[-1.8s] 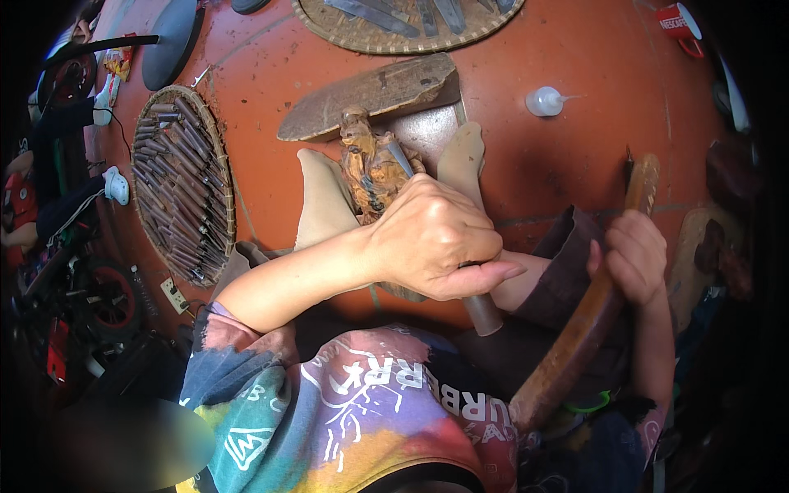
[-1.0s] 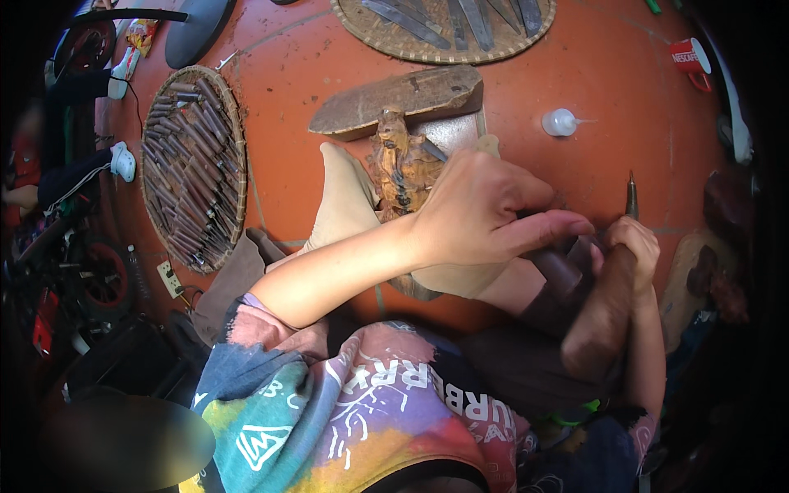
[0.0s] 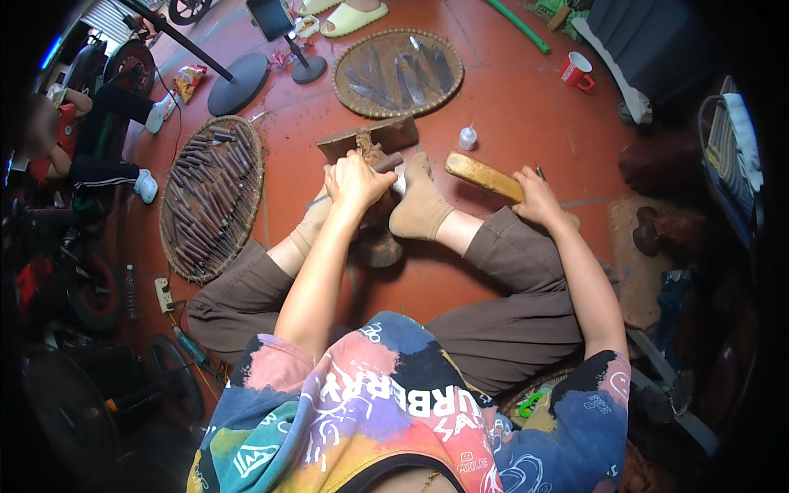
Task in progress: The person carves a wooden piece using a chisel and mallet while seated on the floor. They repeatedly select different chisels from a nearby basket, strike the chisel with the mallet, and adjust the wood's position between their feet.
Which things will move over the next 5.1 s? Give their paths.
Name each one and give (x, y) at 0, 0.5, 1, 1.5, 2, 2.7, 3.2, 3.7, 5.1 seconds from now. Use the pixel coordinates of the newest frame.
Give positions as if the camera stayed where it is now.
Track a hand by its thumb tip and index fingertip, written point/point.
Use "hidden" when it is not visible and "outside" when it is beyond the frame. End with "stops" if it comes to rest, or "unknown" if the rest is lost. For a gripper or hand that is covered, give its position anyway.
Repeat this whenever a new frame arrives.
wooden mallet: (491, 180) hidden hidden hidden (499, 215) (561, 292) (492, 304) (484, 316) hidden
chisel with smooth dark handle: (372, 173) (362, 192) (372, 187) (371, 192) (375, 205) (397, 242) (393, 231) (405, 226) (403, 221)
flat wooden support block: (367, 137) (365, 141) (368, 155) (367, 154) (375, 157) stops
left hand: (388, 174)/(356, 167) (384, 197)/(354, 169) (396, 193)/(368, 175) (393, 193)/(363, 177) (398, 230)/(392, 195) (429, 281)/(405, 258) (402, 266)/(393, 251) (421, 256)/(402, 244) (421, 247)/(398, 240)
right hand: (518, 204)/(515, 179) (413, 157)/(390, 111) (398, 155)/(379, 142) (417, 151)/(397, 130) (508, 236)/(517, 214) (540, 231)/(566, 230) (490, 256)/(511, 252) (479, 266)/(505, 261) unknown

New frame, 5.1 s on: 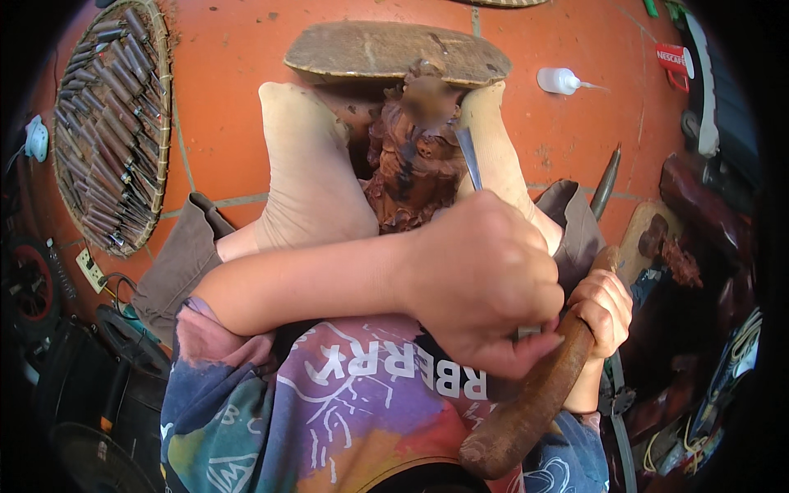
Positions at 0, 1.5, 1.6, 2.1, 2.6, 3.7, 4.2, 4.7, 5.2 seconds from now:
wooden mallet: hidden (564, 385) (569, 370) (561, 351) (536, 367) (571, 311) (555, 302) (557, 320) (590, 327)
chisel with smooth dark handle: (499, 253) (499, 273) (498, 274) (484, 254) (463, 255) (464, 262) (448, 256) (467, 253) (526, 253)
left hand: (539, 336)/(499, 304) (551, 310)/(509, 284) (542, 297)/(514, 279) (526, 282)/(496, 264) (502, 291)/(465, 265) (516, 368)/(495, 307) (488, 349)/(461, 297) (511, 326)/(467, 280) (580, 245)/(529, 237)

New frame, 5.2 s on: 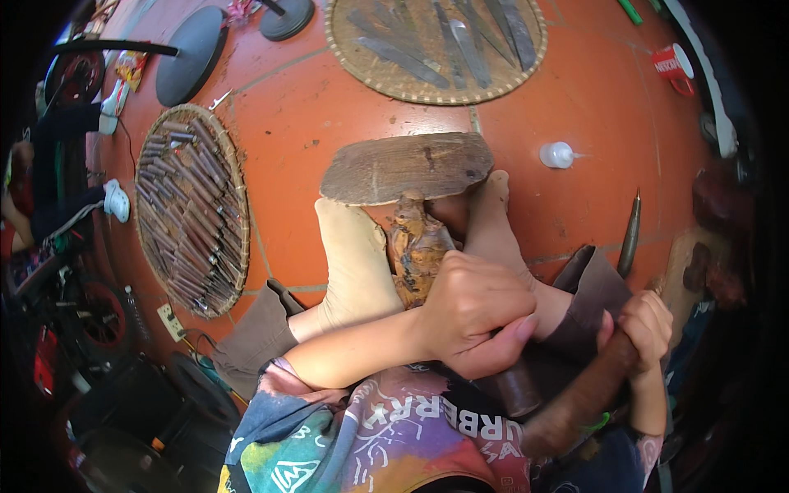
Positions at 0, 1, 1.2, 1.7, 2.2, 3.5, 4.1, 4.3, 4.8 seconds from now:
wooden mallet: (592, 385) (652, 281) (666, 292) (655, 242) (643, 238) (618, 229) (617, 233) (617, 233) (609, 178)
chisel with smooth dark handle: (487, 333) (540, 251) (549, 343) (402, 286) (315, 257) (311, 213) hidden hidden hidden
left hand: (528, 324)/(497, 319) (594, 222)/(549, 247) (596, 364)/(568, 334) (427, 294)/(407, 210) (326, 287)/(310, 198) (371, 212)/(352, 211) (406, 212)/(390, 208) (404, 211)/(390, 207) (407, 216)/(401, 216)
right hand: (610, 309)/(624, 324) (604, 273)/(616, 260) (597, 273)/(623, 259) (614, 243)/(632, 222) (620, 238)/(635, 216) (611, 228)/(614, 208) (612, 226)/(613, 205) (613, 226)/(614, 204) (581, 199)/(602, 180)

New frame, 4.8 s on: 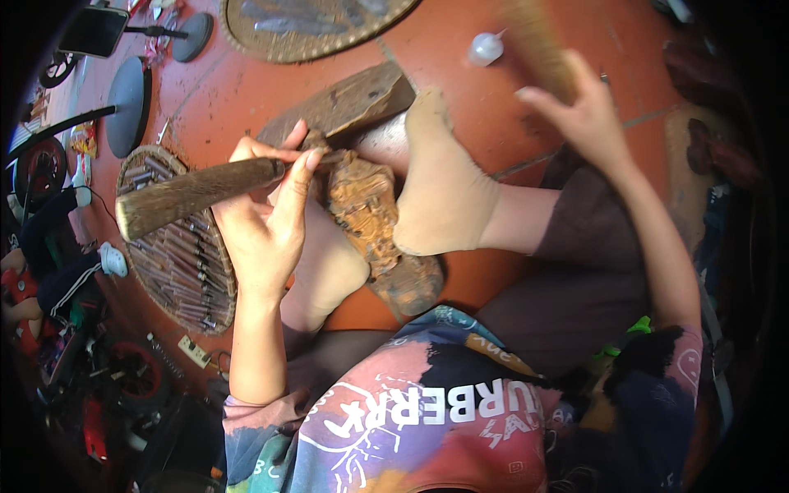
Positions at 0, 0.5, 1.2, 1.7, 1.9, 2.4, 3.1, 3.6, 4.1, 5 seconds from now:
wooden mallet: (542, 52) (466, 79) (490, 102) (480, 95) (478, 93) (504, 110) (504, 110) (476, 97) outside hidden
chisel with rough brown handle: (228, 182) (243, 161) (258, 146) (268, 138) (271, 140) (255, 155) (270, 151) (262, 149) (212, 165) (225, 155)
left hand: (311, 158)/(306, 161) (307, 148)/(302, 159) (318, 142)/(310, 149) (315, 141)/(307, 154) (323, 140)/(309, 149) (311, 146)/(304, 160) (320, 151)/(313, 158) (321, 147)/(313, 156) (288, 147)/(278, 154) (312, 147)/(302, 153)
right hand: (522, 86)/(541, 60) (479, 106)/(452, 42) (414, 4)/(325, 11) (442, 88)/(432, 61) (497, 145)/(515, 107) outside (334, 2)/outside (516, 144)/(525, 116) (567, 94)/(554, 28) (405, 116)/(344, 146)

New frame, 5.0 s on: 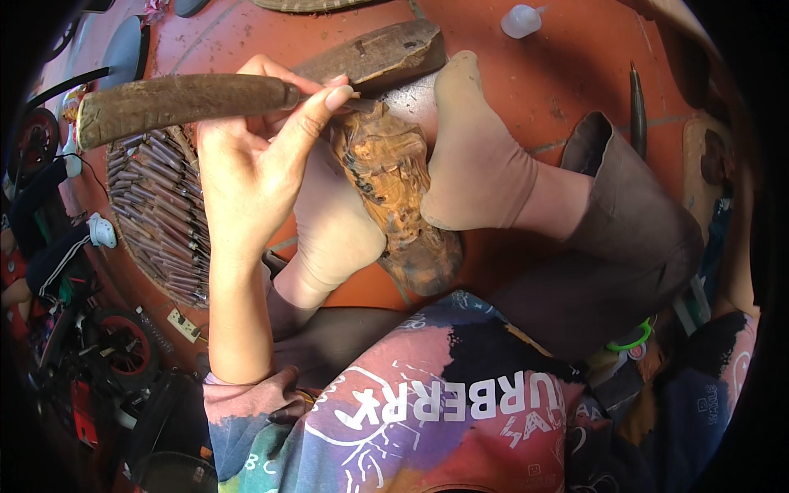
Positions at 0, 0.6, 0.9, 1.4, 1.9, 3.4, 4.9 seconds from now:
wooden mallet: hidden hidden hidden hidden (615, 191) (578, 219) (652, 19)
chisel with rough brown handle: (228, 96) (242, 71) (246, 60) (241, 72) (201, 295) (236, 177) hidden
left hand: (339, 91)/(324, 99) (352, 82)/(337, 90) (350, 85)/(331, 83) (352, 92)/(336, 90) (241, 266)/(255, 265) (326, 133)/(297, 123) (63, 161)/(88, 85)
right hand: (450, 70)/(372, 98) (466, 62)/(378, 93) (448, 78)/(384, 89) (436, 82)/(378, 84) (653, 158)/(648, 96) (622, 168)/(624, 146) unknown

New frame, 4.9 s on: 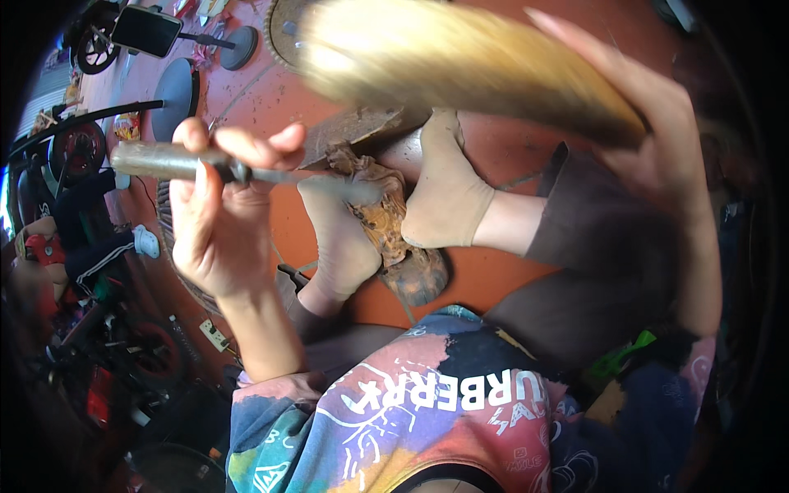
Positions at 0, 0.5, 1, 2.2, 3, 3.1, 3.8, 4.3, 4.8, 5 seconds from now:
wooden mallet: (469, 68) (579, 295) (569, 270) (543, 322) (618, 277) (592, 259) (609, 262) (600, 244) (600, 244) (646, 273)
chisel with smooth dark handle: (228, 169) (460, 268) (411, 248) (407, 246) (430, 230) (437, 222) (451, 248) (417, 232) (394, 227) (401, 207)
left hand: (198, 170)/(208, 141) (498, 333)/(502, 286) (440, 312)/(431, 271) (415, 280)/(428, 257) (466, 242)/(446, 222) (471, 236)/(448, 219) (484, 287)/(471, 238) (464, 289)/(426, 258) (429, 246)/(399, 238) (424, 210)/(411, 228)
right hand: (566, 122)/(549, 29) (553, 223)/(580, 214) (544, 210)/(572, 198) (562, 223)/(580, 223) (579, 183)/(602, 192) (575, 180)/(599, 186) (559, 188)/(588, 185) (552, 188)/(578, 179) (555, 186)/(577, 178) (577, 202)/(602, 190)

